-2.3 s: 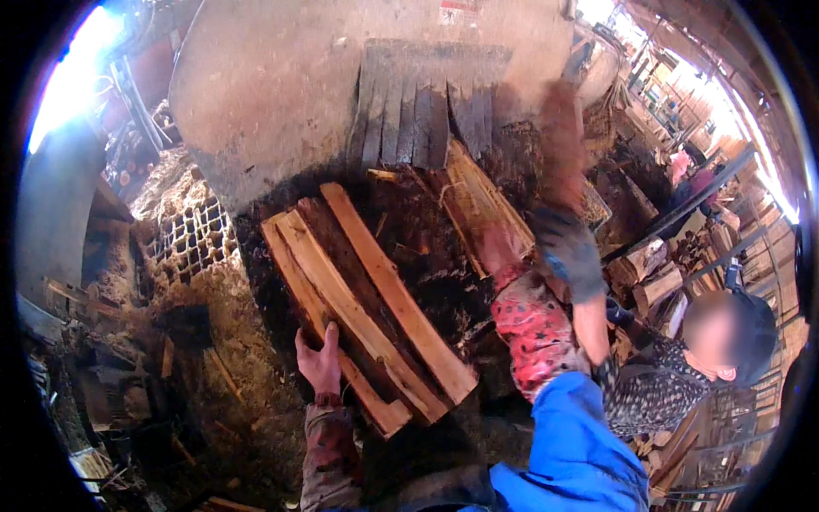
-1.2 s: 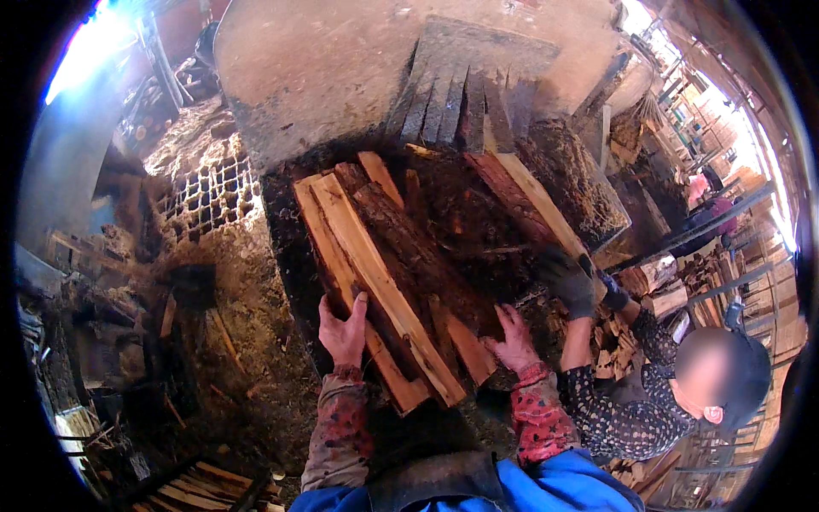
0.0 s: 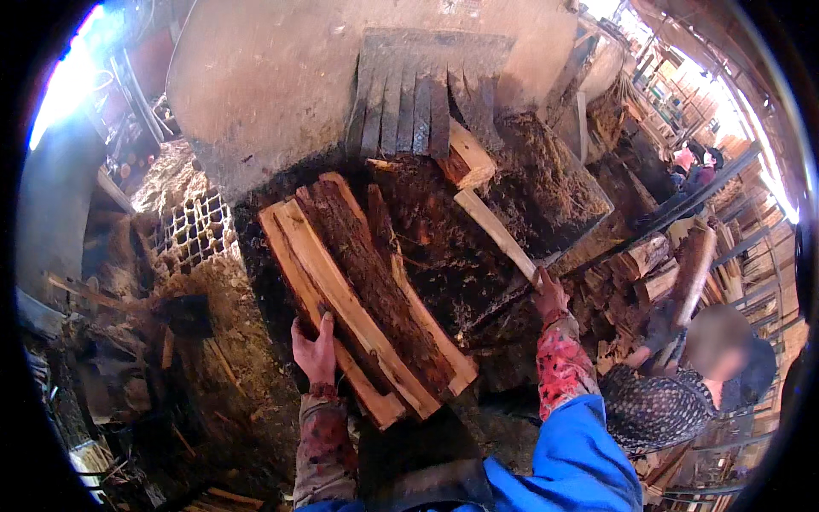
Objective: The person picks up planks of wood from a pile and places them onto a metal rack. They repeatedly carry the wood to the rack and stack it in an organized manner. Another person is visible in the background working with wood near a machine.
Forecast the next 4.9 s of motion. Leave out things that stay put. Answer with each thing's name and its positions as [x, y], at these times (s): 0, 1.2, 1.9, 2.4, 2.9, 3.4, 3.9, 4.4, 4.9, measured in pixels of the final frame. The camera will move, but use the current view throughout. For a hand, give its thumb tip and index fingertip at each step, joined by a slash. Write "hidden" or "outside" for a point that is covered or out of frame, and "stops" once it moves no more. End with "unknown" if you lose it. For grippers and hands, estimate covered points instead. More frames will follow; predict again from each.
narrow pale plank: [499, 237] [357, 258] [365, 277] [376, 282] [376, 282] [376, 282] [376, 282] hidden hidden
wide bark-backed plank: hidden hidden [483, 190] [483, 190] [501, 226] [493, 274] [460, 299] [362, 279] [343, 294]
right hand: [535, 296]/[540, 267] [385, 320]/[390, 288] [406, 349]/[408, 316] [463, 298]/[473, 279] [523, 278]/[539, 258] [493, 315]/[497, 309] [480, 369]/[494, 369] [411, 338]/[419, 318] [410, 371]/[410, 330]

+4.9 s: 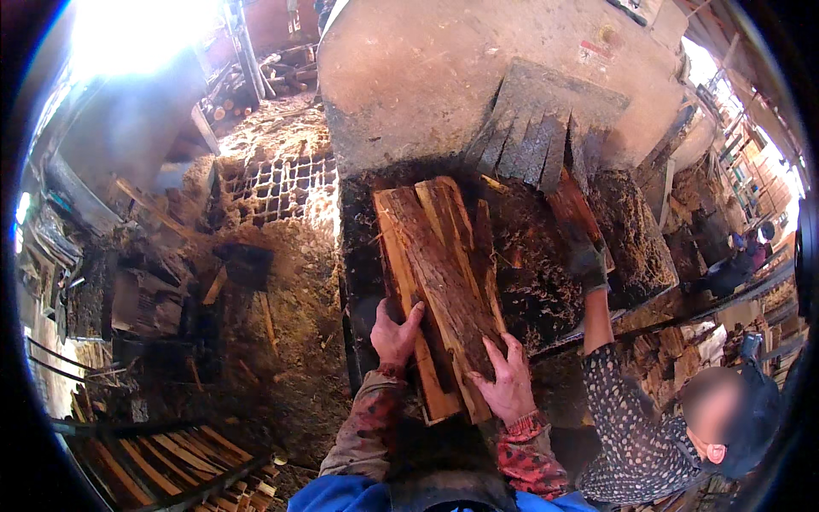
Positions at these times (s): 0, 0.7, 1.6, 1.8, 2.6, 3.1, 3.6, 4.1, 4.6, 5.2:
wide bark-backed plank: [442, 288] [450, 291] [426, 277] stops
pale flat-sawn plank: hidden hidden [576, 254] [578, 264] [517, 277] [461, 287] [464, 294] stops
dark reddish bark slab: hidden hidden hidden hidden hidden [562, 212] [562, 212] [488, 260] [499, 235] [499, 235]
thin pale plank: hidden hidden hidden hidden hidden hidden hidden [579, 267] [509, 246] [513, 258]
right hand: [474, 376]/[488, 338] [474, 371]/[485, 338] [580, 322]/[600, 302] [578, 331]/[599, 312] [529, 366]/[546, 341] [476, 372]/[495, 340] [513, 332]/[527, 310] [501, 327]/[517, 298] [507, 352]/[518, 325] [535, 340]/[544, 313]

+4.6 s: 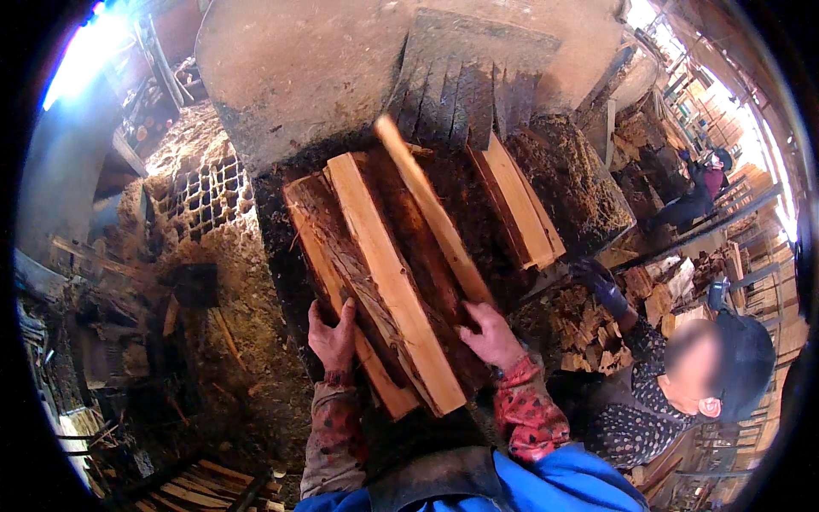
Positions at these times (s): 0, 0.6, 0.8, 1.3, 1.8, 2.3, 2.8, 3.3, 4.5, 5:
bundle of wooden planks: [376, 284] [376, 285] [372, 288] [372, 289] [377, 289] [378, 288] [381, 292] [385, 311] [393, 390] [353, 415]
wide bark-backed plank: [352, 269] [352, 269] [352, 269] [352, 269] [352, 269] [352, 269] [352, 269] [352, 302] [344, 410] [300, 444]
pale flat-sawn plank: [393, 282] [393, 282] [393, 282] [393, 282] [393, 282] [393, 282] [393, 282] [397, 316] [393, 438] [350, 468]
dark reddish bark slab: [420, 250] [420, 250] [420, 250] [420, 250] [420, 250] [420, 250] [420, 250] [413, 219] hidden hidden
thin pale plank: [438, 218] [447, 227] [450, 234] [411, 252] [423, 270] [423, 270] [423, 270] [432, 301] [416, 381] [354, 408]
long thin pale plank: hidden hidden hidden [526, 235] [511, 226] [475, 247] [422, 248] [409, 251] [403, 351] [336, 383]
left hand: [348, 301]/[318, 298] [349, 302]/[319, 297] [345, 304]/[317, 299] [344, 304]/[316, 298] [341, 302]/[317, 297] [337, 305]/[315, 301] [340, 303]/[322, 298] [340, 324]/[322, 321] [373, 445]/[374, 412] [357, 476]/[350, 445]
right hand: [457, 331]/[464, 300] [487, 309]/[491, 280] [490, 305]/[488, 282] [464, 327]/[467, 309] [526, 304]/[545, 278] [505, 349]/[521, 316] [446, 280]/[443, 275] [436, 293]/[434, 291] [447, 379]/[435, 378] [407, 398]/[401, 396]

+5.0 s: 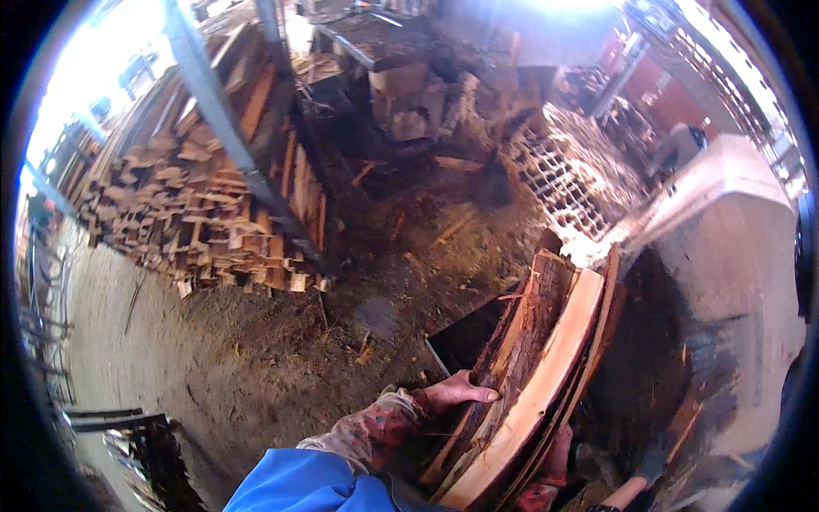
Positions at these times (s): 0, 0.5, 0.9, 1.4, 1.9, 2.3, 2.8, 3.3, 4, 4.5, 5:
bundle of wooden planks: [540, 378] [542, 328] [562, 354] outside [144, 500] outside hidden hidden hidden hidden hidden
wide bark-backed plank: [531, 339] [518, 294] [498, 318] [192, 477] [153, 507] outside hidden hidden hidden hidden hidden
pale flat-sawn plank: [540, 390] [559, 340] [607, 349] outside [145, 500] outside hidden hidden hidden hidden hidden
long thin pale plank: [591, 358] [602, 269] [664, 252] outside [102, 476] hidden hidden hidden hidden hidden hidden
left hand: [496, 397]/[502, 381] [501, 440]/[501, 396] outside/[508, 463] outside outside outside unknown
right hand: [562, 416]/[545, 411] [582, 388]/[573, 371] [580, 404]/[566, 372] outside/[344, 486] [162, 495]/[148, 450] [137, 490]/[131, 470] unknown

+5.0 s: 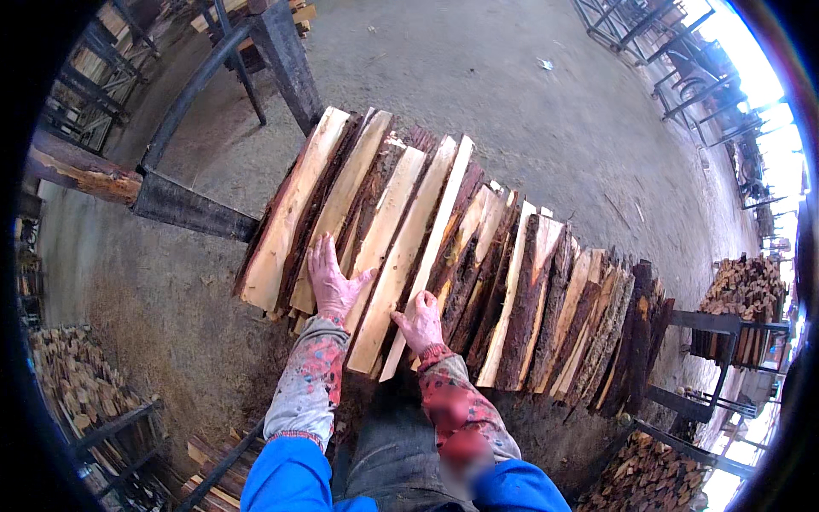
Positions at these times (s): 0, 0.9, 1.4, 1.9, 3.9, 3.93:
left hand: [374, 273]/[329, 236] [385, 428]/[368, 421] [420, 414]/[410, 412] [467, 394]/[458, 392] [540, 506]/[539, 501] [539, 507]/[538, 501]
right hand: [393, 315]/[421, 289] [490, 434]/[495, 426] [483, 475]/[481, 474] [458, 484]/[455, 485] outside outside

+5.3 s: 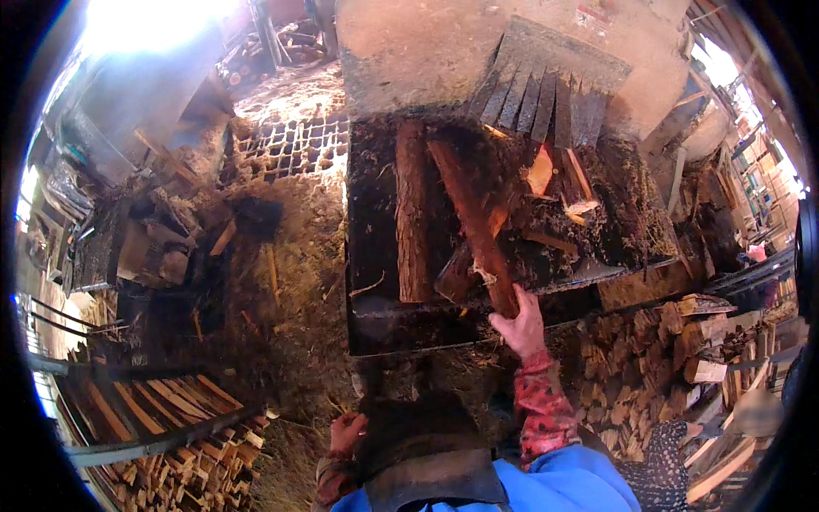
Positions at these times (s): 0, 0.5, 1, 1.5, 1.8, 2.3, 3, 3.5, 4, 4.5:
reddish bark slab: [473, 228] [424, 203] [400, 211] [389, 237] [386, 235] [403, 234] [404, 248] [401, 244] [399, 233] [396, 234]
brown bark slab: [412, 211] hidden hidden hidden hidden [382, 187] [383, 194] [379, 196] stops
reddish slab with pale face: hidden hidden hidden [510, 221] [510, 221] [510, 221] [519, 209] [511, 244] [426, 229] [425, 239]
left hand: [361, 417]/[363, 418] [328, 375]/[330, 378] [328, 356]/[329, 355] [351, 344]/[353, 338] [363, 295]/[363, 288] [393, 265]/[387, 252] [400, 266]/[385, 251] [400, 268]/[380, 251] [397, 259]/[379, 247] [403, 264]/[382, 249]
right hand: [491, 317]/[518, 284] [421, 272]/[453, 239] [401, 293]/[434, 250] [384, 337]/[423, 288] [373, 337]/[416, 290] [386, 329]/[418, 295] [495, 267]/[533, 245] [507, 280]/[514, 262] [414, 272]/[440, 248] [475, 294]/[500, 268]

